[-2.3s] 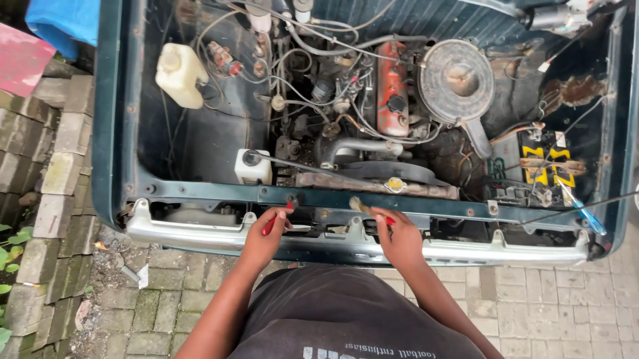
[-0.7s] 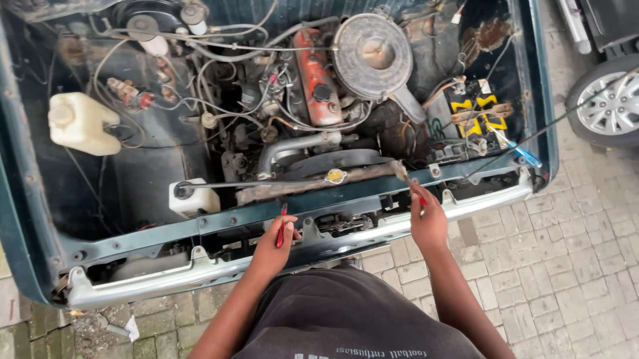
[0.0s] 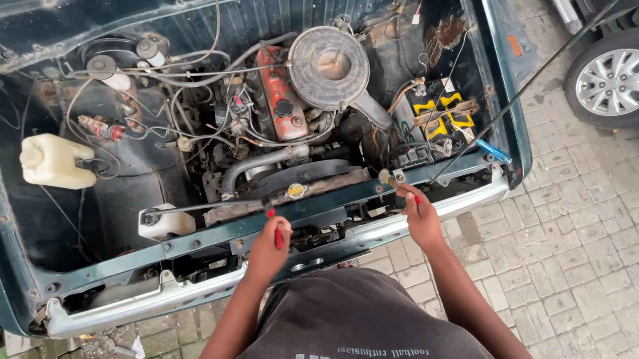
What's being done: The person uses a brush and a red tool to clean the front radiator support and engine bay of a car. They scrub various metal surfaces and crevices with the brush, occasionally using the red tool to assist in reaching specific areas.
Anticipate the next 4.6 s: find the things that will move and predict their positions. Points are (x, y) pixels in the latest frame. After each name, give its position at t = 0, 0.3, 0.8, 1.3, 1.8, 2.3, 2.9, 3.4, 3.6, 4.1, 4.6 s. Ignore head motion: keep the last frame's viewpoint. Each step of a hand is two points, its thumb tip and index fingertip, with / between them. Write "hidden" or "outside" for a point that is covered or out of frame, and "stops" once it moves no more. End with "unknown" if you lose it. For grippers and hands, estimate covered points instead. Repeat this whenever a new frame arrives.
wooden brush with pale bristles and red tip: (400, 186) (383, 178) (365, 179) (306, 175) (316, 182) (357, 221) (377, 243) (341, 219) (320, 222) (267, 210) (277, 209)
red-handled brush with black head: (274, 222) (262, 223) (249, 228) (254, 236) (218, 238) (252, 224) (286, 235) (249, 249) (211, 257) (201, 255) (185, 237)
left hand: (285, 227)/(287, 226) (271, 221)/(276, 224) (254, 226)/(266, 225) (253, 224)/(270, 224) (219, 230)/(233, 229) (248, 222)/(269, 224) (287, 230)/(302, 232) (241, 244)/(262, 239) (205, 250)/(221, 239) (197, 249)/(213, 240) (179, 231)/(199, 227)
right hand: (410, 196)/(401, 185) (390, 186)/(381, 176) (375, 185)/(363, 178) (315, 180)/(305, 172) (329, 188)/(319, 182) (373, 215)/(359, 221) (371, 241)/(367, 257) (345, 230)/(346, 239) (323, 230)/(331, 240) (263, 216)/(266, 214) (272, 213)/(274, 215)

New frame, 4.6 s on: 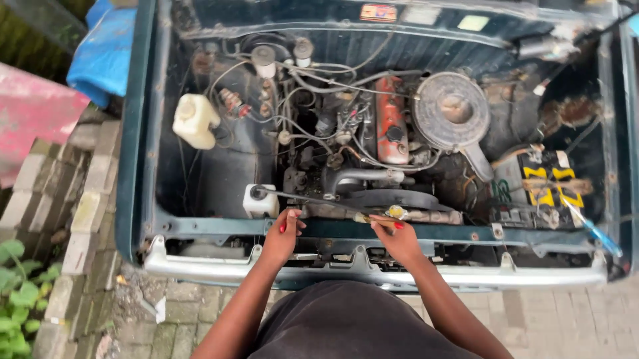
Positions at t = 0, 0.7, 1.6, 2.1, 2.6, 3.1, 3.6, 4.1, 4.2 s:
wooden brush with pale bristles and red tip: (377, 221) (439, 215) (496, 252) (494, 258) (517, 245) (516, 236) (481, 216) (444, 214) (437, 217)
red-handled brush with black head: (290, 219) (361, 205) (423, 228) (454, 246) (479, 246) (432, 234) (407, 233) (398, 234) (391, 225)
left hand: (289, 212)/(302, 215) (361, 200)/(373, 207) (422, 227)/(432, 224) (454, 240)/(467, 241) (483, 240)/(493, 244) (438, 227)/(438, 230) (410, 230)/(416, 225) (398, 225)/(410, 226) (388, 221)/(400, 219)
right hand: (373, 224)/(371, 226) (439, 212)/(427, 220) (509, 246)/(488, 246) (503, 251)/(487, 253) (522, 242)/(507, 244) (529, 240)/(510, 231) (494, 221)/(474, 215) (456, 213)/(441, 210) (450, 211)/(432, 212)

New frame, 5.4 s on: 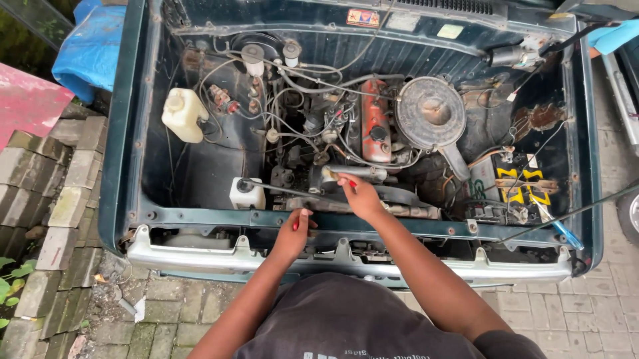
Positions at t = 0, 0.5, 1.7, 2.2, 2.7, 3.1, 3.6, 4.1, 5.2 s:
wooden brush with pale bristles and red tip: (338, 178) (334, 191) (365, 227) (329, 239) (391, 245) (437, 260) (438, 274) (465, 288) (519, 304)
red-handled brush with black head: (299, 218) (287, 214) (233, 227) (270, 245) (295, 252) (308, 255) (327, 270) (335, 283) (353, 278)
left hand: (303, 210)/(312, 214) (289, 207)/(305, 212) (225, 226)/(245, 224) (273, 240)/(288, 242) (297, 247)/(311, 252) (311, 250)/(322, 252) (331, 267)/(336, 262) (341, 291)/(343, 282) (360, 280)/(360, 275)
right hand: (343, 181)/(338, 177) (345, 193)/(336, 191) (377, 233)/(365, 227) (335, 246)/(326, 237) (398, 254)/(388, 241) (440, 266)/(432, 256) (446, 286)/(433, 270) (473, 300)/(460, 282) (524, 316)/(515, 297)

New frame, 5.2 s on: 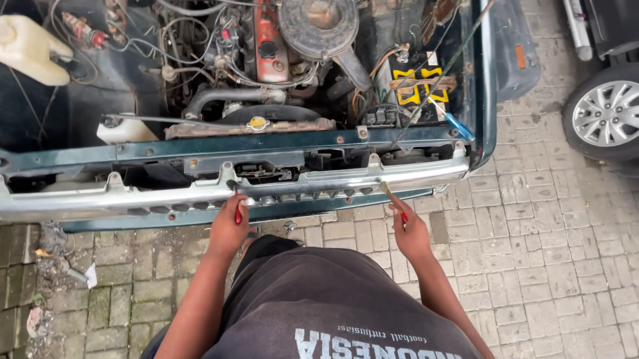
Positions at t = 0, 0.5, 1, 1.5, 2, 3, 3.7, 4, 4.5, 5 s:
wooden brush with pale bristles and red tip: (394, 201) (380, 213) (345, 230) (310, 227) (263, 215) (140, 188) (85, 170) (95, 181) (190, 164) (287, 159)
red-handled brush with black head: (237, 202) (268, 204) (237, 205) (199, 203) (179, 204) (96, 200) (54, 203) (67, 211) (109, 185) (189, 165)
left hand: (241, 204)/(247, 200) (274, 207)/(279, 201) (241, 207)/(249, 204) (199, 208)/(211, 204) (178, 205)/(194, 202) (96, 199)/(116, 195) (50, 205)/(73, 200) (70, 203)/(90, 200) (109, 178)/(127, 179) (190, 159)/(199, 167)
right hand: (397, 211)/(392, 196) (383, 224)/(377, 209) (352, 236)/(342, 226) (315, 234)/(308, 225) (269, 221)/(261, 209) (142, 196)/(138, 187) (93, 178)/(87, 171) (98, 183)/(99, 180) (200, 170)/(193, 163) (292, 168)/(289, 158)

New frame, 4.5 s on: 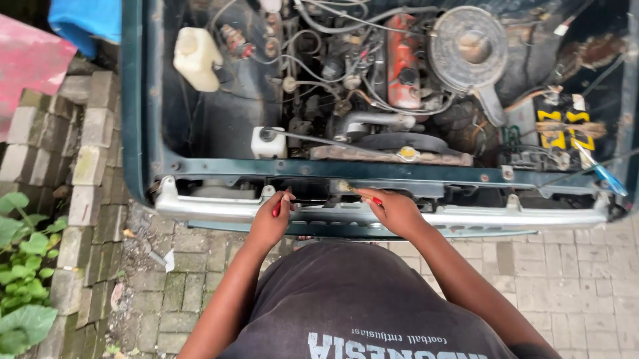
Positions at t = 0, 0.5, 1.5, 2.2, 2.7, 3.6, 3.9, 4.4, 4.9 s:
wooden brush with pale bristles and red tip: (360, 193) (443, 196) (481, 146) (435, 131) (479, 156) (452, 161) (503, 159) (466, 144) (468, 166)
red-handled brush with black head: (282, 203) (346, 190) (341, 145) (345, 134) (310, 162) (286, 149) (270, 162) (254, 171) (243, 183)
left hand: (285, 198)/(295, 199) (351, 186)/(352, 192) (348, 142)/(355, 148) (348, 135)/(352, 142) (312, 157)/(321, 161) (292, 141)/(295, 144) (270, 165)/(279, 164) (255, 166)/(265, 163) (243, 182)/(251, 177)
right hand: (373, 201)/(360, 192) (449, 207)/(442, 195) (486, 151)/(478, 147) (436, 132)/(437, 134) (481, 161)/(473, 154) (464, 162)/(454, 159) (506, 167)/(500, 161) (475, 150)/(465, 142) (474, 180)/(472, 166)

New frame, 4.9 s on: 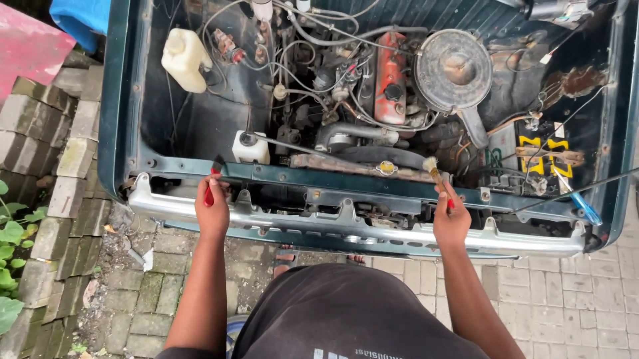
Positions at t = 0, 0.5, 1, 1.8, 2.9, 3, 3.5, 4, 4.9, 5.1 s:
wooden brush with pale bristles and red tip: (439, 182) (438, 196) (442, 200) (427, 183) (462, 180) (449, 176) (465, 178) (484, 185) (473, 214) (475, 215)
red-handled brush with black head: (213, 182) (225, 168) (252, 171) (333, 199) (306, 165) (319, 171) (346, 166) (394, 176) (426, 197) (437, 220)
left hand: (212, 180)/(222, 176) (225, 168)/(234, 165) (252, 172)/(260, 170) (335, 204)/(344, 202) (310, 164)/(318, 166) (323, 165)/(331, 168) (349, 161)/(358, 165) (396, 171)/(404, 177) (433, 194)/(436, 193) (450, 219)/(446, 215)
right hand: (444, 197)/(444, 182) (436, 215)/(435, 216) (441, 222)/(441, 219) (432, 204)/(431, 198) (469, 185)/(462, 178) (460, 181)/(451, 176) (465, 182)/(460, 185) (484, 192)/(482, 185) (487, 210)/(473, 210) (477, 215)/(468, 223)

